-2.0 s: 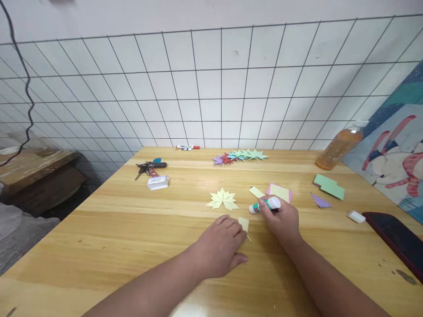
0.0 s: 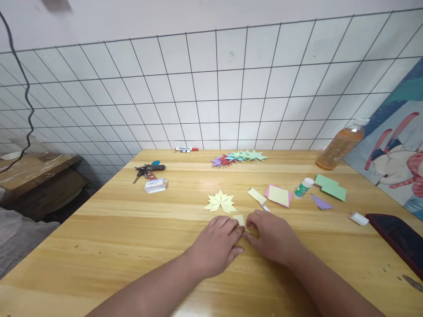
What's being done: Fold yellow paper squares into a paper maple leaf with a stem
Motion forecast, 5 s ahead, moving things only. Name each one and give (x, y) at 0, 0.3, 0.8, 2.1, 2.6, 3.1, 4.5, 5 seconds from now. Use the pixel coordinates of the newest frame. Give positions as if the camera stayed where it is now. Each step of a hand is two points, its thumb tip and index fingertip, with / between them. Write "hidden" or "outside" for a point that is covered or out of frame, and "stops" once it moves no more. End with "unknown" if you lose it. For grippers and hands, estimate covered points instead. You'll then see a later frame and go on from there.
yellow paper stem piece: (239, 222) (241, 220) (235, 215) (232, 217) stops
left hand: (243, 251)/(247, 232) (243, 241)/(247, 228) (237, 222)/(238, 225) (234, 218)/(233, 226) (237, 223)/(235, 227) (235, 219)/(235, 220) (235, 219)/(232, 224) (235, 220)/(232, 225)
right hand: (249, 228)/(251, 228) (251, 224)/(250, 229) (247, 222)/(246, 225) (237, 221)/(237, 221) (238, 219)/(240, 228) (239, 218)/(239, 227) (235, 218)/(235, 232) (233, 222)/(233, 233)

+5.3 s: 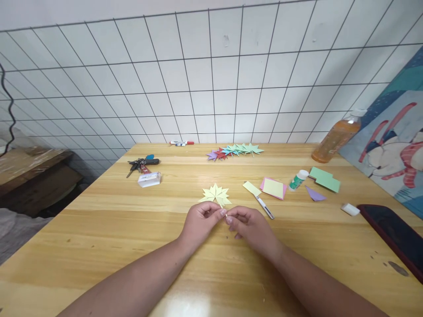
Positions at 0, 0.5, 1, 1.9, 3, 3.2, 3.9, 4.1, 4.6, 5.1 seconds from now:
green and white glue stick: (298, 180) (298, 180) (298, 180) (298, 180) (236, 207) (234, 207) (239, 205) (235, 208) (231, 208) (231, 210)
yellow paper maple leaf: (215, 195) (217, 196) (224, 209) (224, 218) (229, 227) stops
yellow paper stem piece: (224, 211) (241, 204) (248, 211) (248, 211) hidden hidden hidden hidden hidden hidden
left hand: (226, 211)/(224, 214) (204, 204)/(211, 197) (215, 209)/(223, 204) (222, 224)/(225, 213) (228, 232)/(230, 219) (227, 232)/(231, 217) (228, 231)/(228, 214) (226, 229)/(229, 209) (226, 228)/(229, 208) (228, 228)/(224, 203)
right hand: (226, 218)/(225, 221) (250, 208)/(246, 209) (260, 198)/(259, 202) (297, 181)/(328, 174) (229, 207)/(233, 211) (228, 208)/(234, 212) (233, 203)/(234, 203) (227, 208)/(229, 209) (225, 208)/(226, 209) (225, 211)/(228, 213)

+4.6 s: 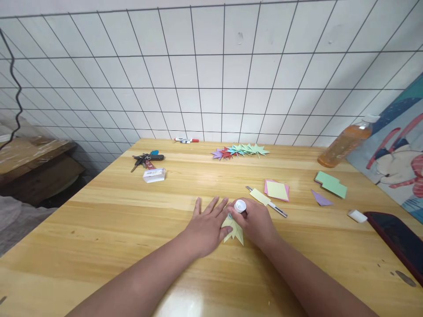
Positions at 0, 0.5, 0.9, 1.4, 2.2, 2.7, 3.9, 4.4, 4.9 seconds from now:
green and white glue stick: (239, 208) (238, 210) (234, 214) (239, 212) (243, 216) (241, 218) (247, 217) (254, 209) (238, 213)
right hand: (231, 208)/(231, 209) (231, 210)/(234, 213) (230, 213)/(231, 214) (231, 212)/(235, 217) (236, 215)/(238, 219) (234, 218)/(238, 224) (241, 216)/(249, 226) (249, 206)/(248, 209) (232, 213)/(230, 212)

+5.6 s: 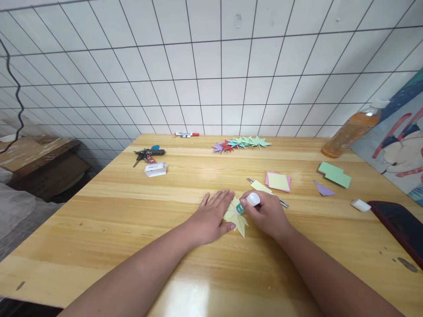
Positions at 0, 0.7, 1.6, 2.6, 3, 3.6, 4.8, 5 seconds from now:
green and white glue stick: (248, 203) (249, 199) (243, 198) (249, 197) (258, 194) (237, 201) (296, 177) (305, 174)
yellow paper maple leaf: (237, 217) hidden (237, 217) (237, 215) (237, 214) (234, 218) (230, 199) (230, 200)
right hand: (243, 201)/(243, 204) (243, 197)/(242, 198) (235, 198)/(237, 198) (242, 197)/(246, 201) (251, 191)/(252, 194) (231, 202)/(231, 200) unknown

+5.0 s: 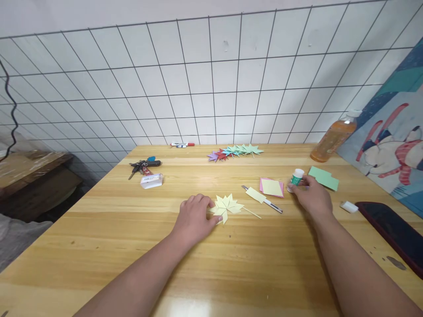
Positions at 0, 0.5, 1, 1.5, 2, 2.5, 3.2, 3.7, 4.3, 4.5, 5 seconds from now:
yellow paper maple leaf: (226, 208) (224, 212) (228, 216) (228, 217) (228, 216) (228, 214) (229, 212) (225, 216) (230, 215) stops
yellow paper stem piece: (252, 213) (248, 210) (237, 214) (232, 214) hidden hidden hidden (229, 219) (225, 227) stops
small yellow paper rectangle: (256, 195) (256, 195) (256, 195) (256, 195) (256, 195) (256, 195) (256, 195) (256, 195) (256, 195) (256, 195) (230, 215)
left hand: (219, 215)/(213, 208) (210, 199)/(208, 207) (217, 212)/(217, 214) (218, 206)/(225, 204) (221, 213)/(230, 209) (223, 215)/(230, 213) (225, 218)/(232, 220) (226, 219)/(223, 207) (213, 228)/(229, 201) (208, 218)/(222, 196) (226, 214)/(224, 215)
right hand: (290, 185)/(297, 180) (260, 203)/(259, 200) (246, 209)/(244, 216) (239, 213)/(235, 218) (237, 215)/(237, 223) (242, 223)/(238, 227) (242, 223)/(236, 226) (238, 218)/(238, 220) (262, 197)/(263, 196) (264, 197)/(264, 199) (237, 212)/(235, 213)

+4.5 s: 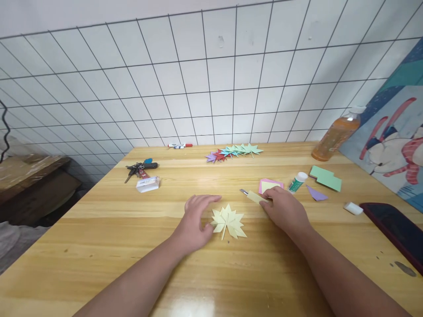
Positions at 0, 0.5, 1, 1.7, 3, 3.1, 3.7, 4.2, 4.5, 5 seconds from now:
yellow paper stem piece: (224, 232) (224, 232) (224, 232) (224, 232) (224, 232) (224, 232) (224, 232) (224, 232) (230, 229) (238, 224)
small yellow paper rectangle: (255, 197) (228, 221) (227, 221) (225, 220) (227, 216) (228, 217) (225, 214) (226, 216) stops
left hand: (206, 223)/(220, 199) (224, 218)/(222, 220) (220, 216)/(216, 221) (219, 212)/(218, 217) (213, 232)/(230, 226) (214, 233)/(230, 226) (226, 255)/(228, 219) (230, 257)/(230, 222) (207, 226)/(219, 211) (200, 204)/(208, 203)
right hand: (264, 199)/(264, 201) (236, 216)/(234, 217) (234, 217)/(235, 215) (235, 218)/(231, 220) (238, 224)/(236, 230) (242, 228)/(235, 230) (231, 249)/(224, 218) (233, 237)/(226, 219) (232, 237)/(237, 239) (245, 226)/(249, 229)

